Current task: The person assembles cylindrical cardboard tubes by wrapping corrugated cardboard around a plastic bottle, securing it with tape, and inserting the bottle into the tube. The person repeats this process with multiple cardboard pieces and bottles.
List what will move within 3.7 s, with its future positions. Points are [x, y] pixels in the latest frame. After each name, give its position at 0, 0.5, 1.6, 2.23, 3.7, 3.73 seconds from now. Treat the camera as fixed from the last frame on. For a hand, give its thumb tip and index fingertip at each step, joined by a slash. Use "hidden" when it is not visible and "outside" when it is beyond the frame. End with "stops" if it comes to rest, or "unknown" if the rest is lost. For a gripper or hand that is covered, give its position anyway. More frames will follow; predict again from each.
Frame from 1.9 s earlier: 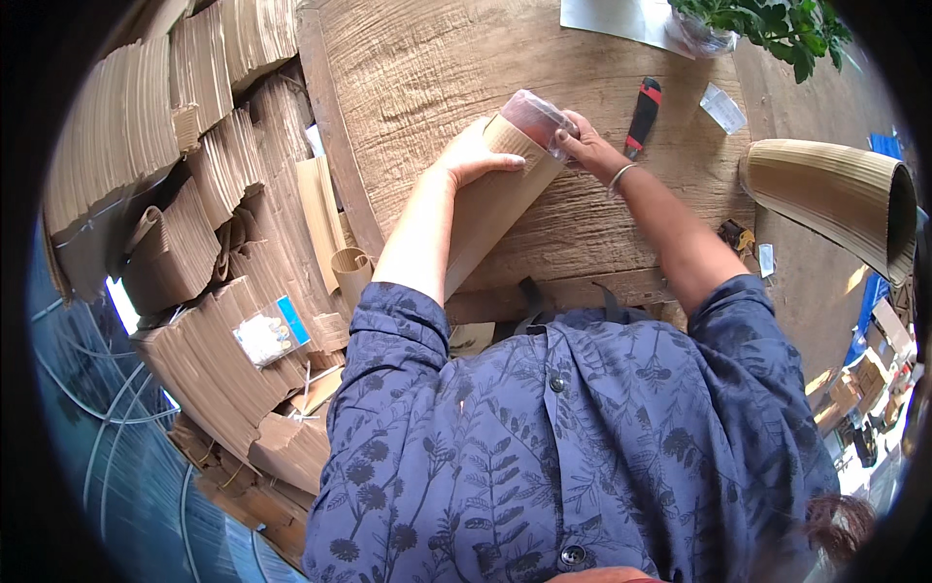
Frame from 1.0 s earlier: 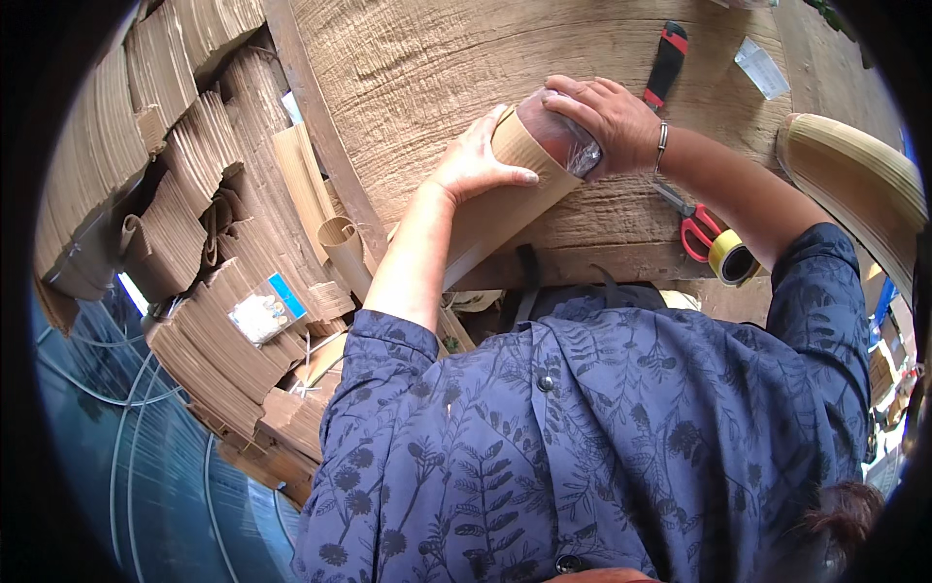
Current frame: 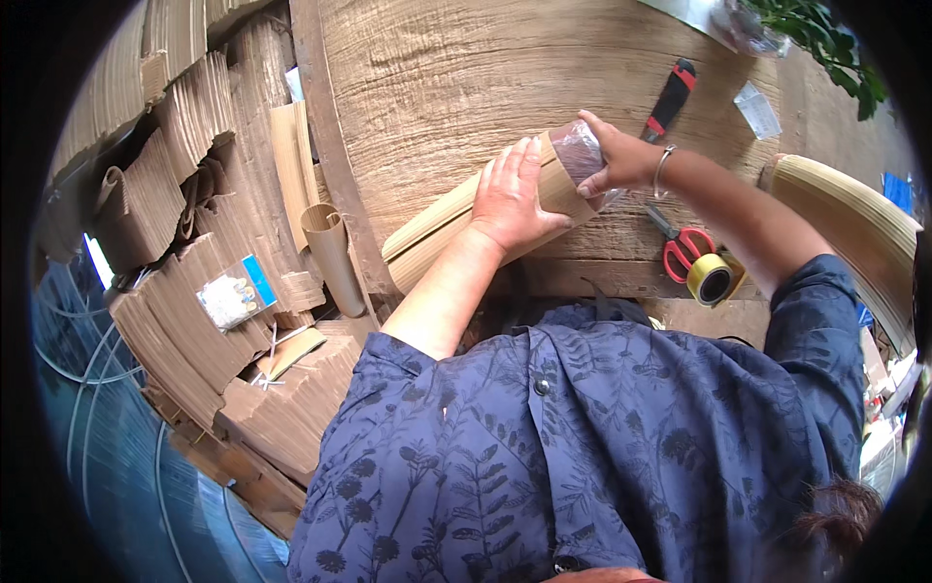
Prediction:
yellow tape dispenser with tape roll: [715, 277] [715, 277] [699, 238] [585, 191] [596, 158] [592, 165]
left hand: [563, 225]/[531, 140] [552, 213]/[523, 137] [571, 218]/[573, 156] [582, 224]/[584, 177] [588, 223]/[594, 177] [587, 223]/[593, 176]
right hand: [579, 195]/[581, 112] [705, 204]/[713, 185] [700, 239]/[709, 192] [608, 174]/[615, 128] [615, 157]/[638, 109] [614, 165]/[638, 112]

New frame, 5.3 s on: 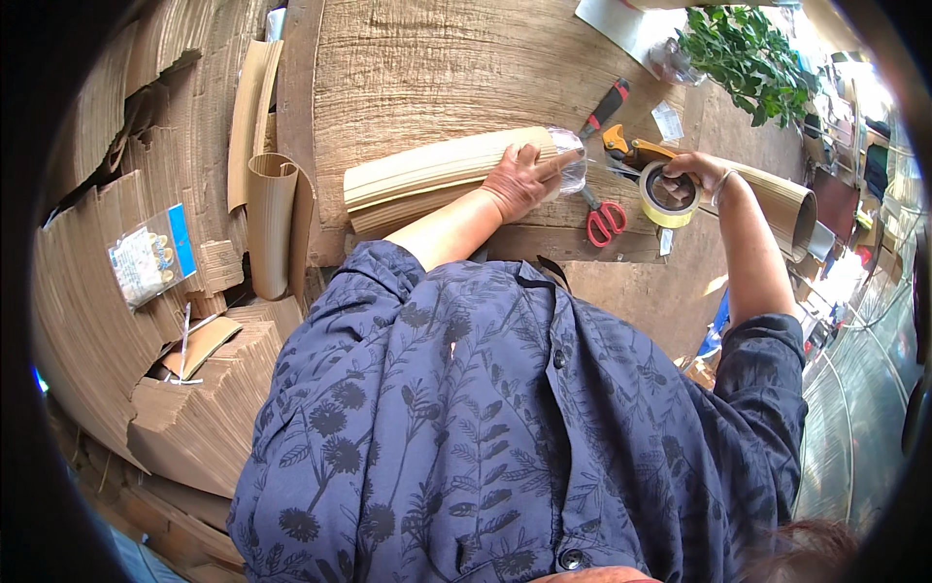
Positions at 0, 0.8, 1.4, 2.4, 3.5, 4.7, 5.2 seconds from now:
corrugated cardboard tube around a plastic-wrapped pot: [460, 175] [459, 174] [458, 174] [459, 167] [456, 161] [457, 115] [436, 166]
yellow tape dispenser with tape roll: [655, 175] [645, 142] [582, 171] [567, 223] [536, 206] [533, 158] [521, 172]
left hand: [539, 196]/[548, 181] [532, 196]/[544, 169] [536, 183]/[543, 175] [529, 184]/[537, 138] [502, 147]/[505, 98] [516, 107]/[517, 66] [478, 161]/[500, 90]
right hand: [665, 167]/[663, 170] [655, 150]/[648, 121] [585, 181]/[603, 149] [564, 247]/[582, 202] [530, 237]/[545, 201] [530, 193]/[542, 156] [512, 213]/[538, 175]

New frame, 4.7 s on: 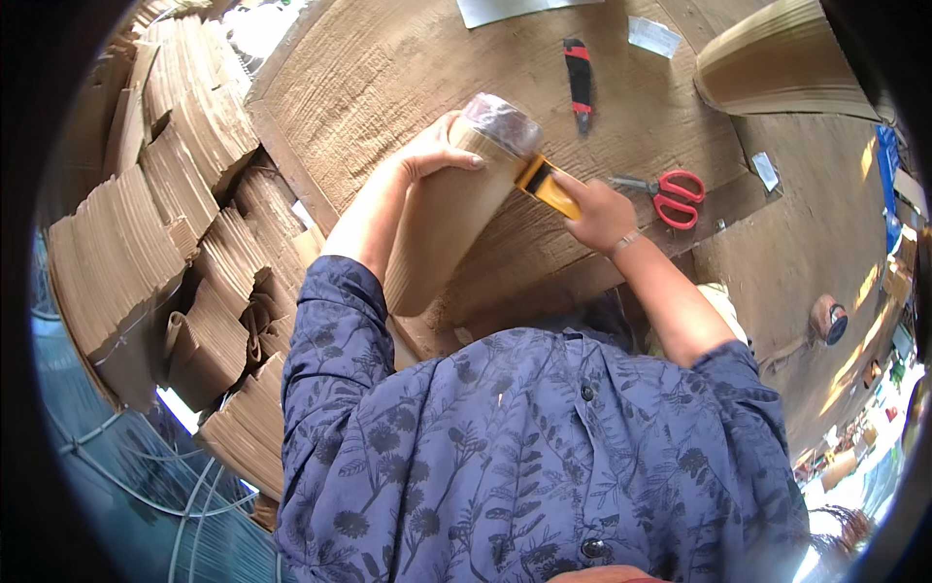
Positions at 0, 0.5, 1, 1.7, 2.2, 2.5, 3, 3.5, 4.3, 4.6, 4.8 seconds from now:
corrugated cardboard tube around a plastic-wrapped pot: [451, 208] [472, 254] [470, 244] [424, 210] [422, 199] [421, 202] [466, 254] [464, 245] [409, 211] [420, 199] [402, 191]
yellow tape dispenser with tape roll: [552, 188] [533, 222] [622, 276] [502, 185] [528, 178] [511, 171] [531, 233] [613, 291] [529, 211] [534, 195] [485, 160]
left hand: [484, 169]/[474, 118] [509, 223]/[474, 155] [517, 220]/[476, 148] [474, 168]/[434, 119] [447, 168]/[423, 103] [448, 168]/[434, 113] [501, 227]/[477, 158] [507, 223]/[469, 150] [456, 180]/[411, 116] [443, 172]/[408, 106] [427, 155]/[403, 99]
right hand: [574, 222]/[559, 181] [555, 261]/[550, 213] [631, 306]/[625, 263] [530, 227]/[514, 174] [550, 207]/[532, 166] [537, 201]/[520, 164] [554, 271]/[547, 226] [624, 320]/[621, 278] [554, 250]/[542, 198] [558, 227]/[544, 185] [507, 180]/[493, 144]

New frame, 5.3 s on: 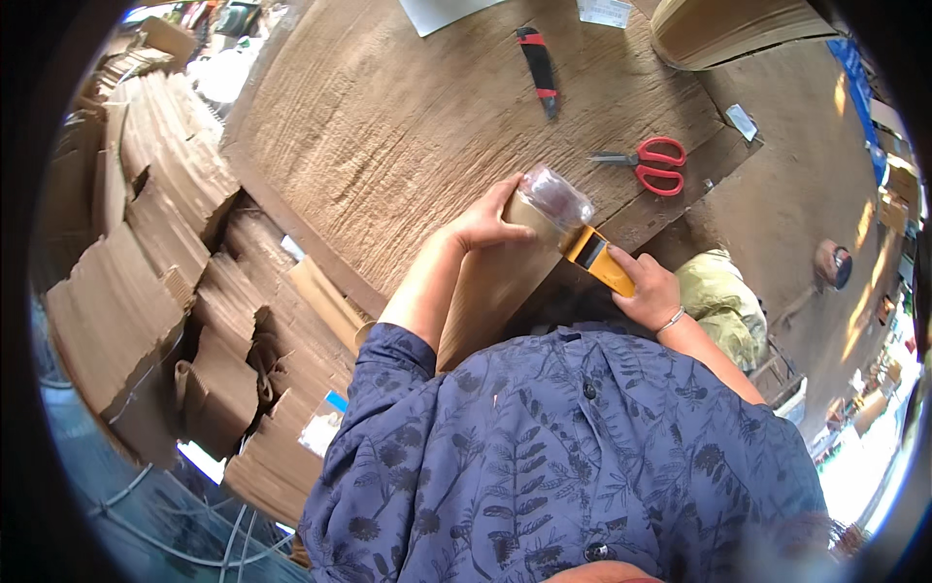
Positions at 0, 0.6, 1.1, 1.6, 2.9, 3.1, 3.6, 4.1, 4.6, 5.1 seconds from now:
corrugated cardboard tube around a plastic-wrapped pot: [498, 277] [470, 259] [412, 230] [417, 215] [456, 238] [455, 236] [457, 223] [438, 172] [439, 173] [467, 256]
yellow tape dispenser with tape roll: [601, 262] [624, 273] [480, 186] [581, 223] [618, 182] [542, 186] [605, 175] [592, 190] [524, 221] [553, 190]
left hand: [528, 239]/[516, 175] [502, 223]/[457, 153] [427, 190]/[389, 132] [441, 184]/[395, 122] [527, 248]/[511, 173] [513, 252]/[473, 182] [531, 233]/[514, 164] [532, 164]/[506, 101] [549, 170]/[515, 103] [529, 263]/[465, 204]
right hand: [615, 289]/[608, 246] [637, 301]/[630, 258] [500, 219]/[486, 173] [601, 254]/[586, 203] [642, 205]/[629, 152] [586, 207]/[555, 171] [633, 186]/[605, 160] [601, 201]/[595, 166] [537, 234]/[519, 208] [585, 208]/[552, 174]

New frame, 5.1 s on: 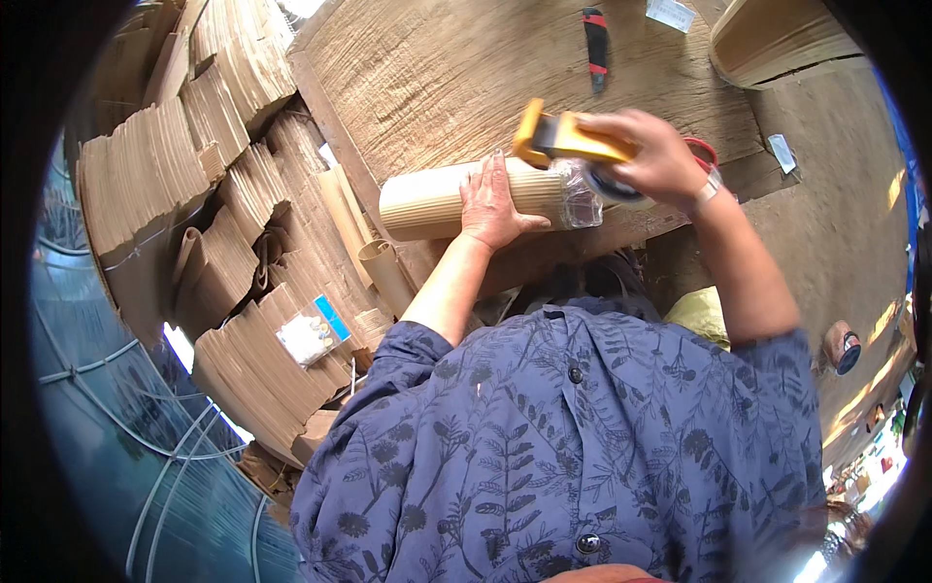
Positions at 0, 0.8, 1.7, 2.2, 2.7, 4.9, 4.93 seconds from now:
corrugated cardboard tube around a plastic-wrapped pot: [488, 198] [485, 161] [490, 192] [502, 201] [463, 183] [522, 279] [522, 279]
yellow tape dispenser with tape roll: [578, 146] [626, 159] [586, 288] [655, 212] [676, 175] [610, 200] [609, 201]
left hand: [545, 222]/[499, 150] [566, 169]/[559, 105] [569, 213]/[564, 151] [407, 206]/[405, 205] [411, 153]/[391, 124] [512, 150]/[541, 140] [526, 151]/[544, 135]
right hand: [604, 170]/[581, 131] [632, 171]/[627, 143] [593, 300]/[578, 267] [653, 227]/[669, 197] [676, 191]/[698, 159] [626, 246]/[630, 168] [628, 249]/[627, 173]

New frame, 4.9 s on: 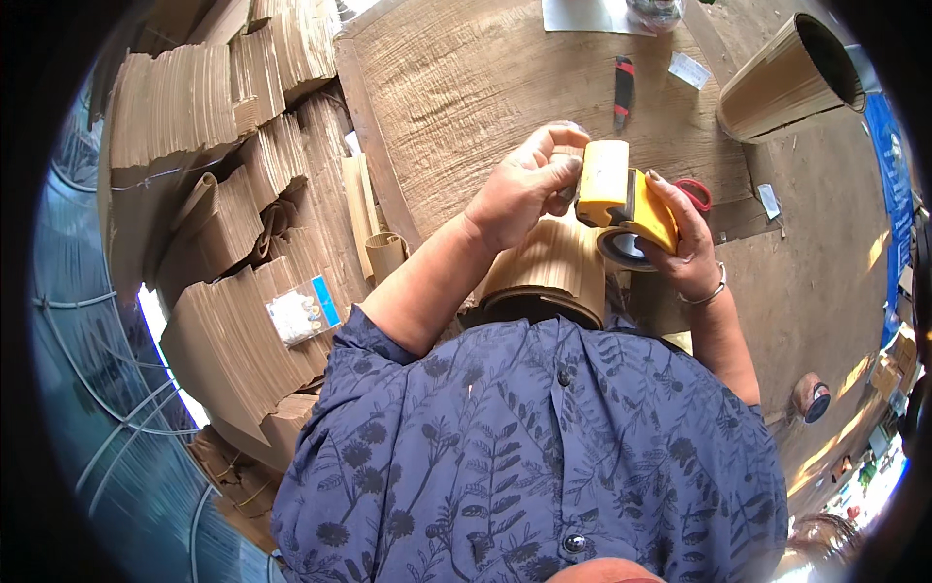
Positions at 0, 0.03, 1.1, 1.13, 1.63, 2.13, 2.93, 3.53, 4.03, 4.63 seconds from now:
corrugated cardboard tube around a plastic-wrapped pot: [548, 262] [548, 262] [535, 224] [538, 223] [532, 228] [480, 231] [453, 241] [424, 243] [414, 184] [473, 199]
yellow tape dispenser with tape roll: [628, 206] [627, 205] [600, 226] [602, 224] [634, 264] [504, 215] [499, 239] [615, 217] [626, 198] [626, 217]
left hand: [566, 144]/[581, 147] [576, 148]/[585, 143] [505, 277]/[509, 266] [498, 282]/[500, 266] [513, 297]/[529, 285] [439, 281]/[432, 243] [422, 313]/[424, 270] [390, 282]/[377, 253] [351, 183]/[365, 169] [397, 182]/[372, 151]
right hand: [636, 247]/[648, 180] [637, 250]/[645, 183] [627, 238]/[595, 184] [625, 238]/[592, 183] [667, 282]/[636, 239] [536, 220]/[499, 190] [529, 232]/[488, 219] [625, 225]/[607, 195] [621, 207]/[634, 192] [646, 174]/[653, 157]

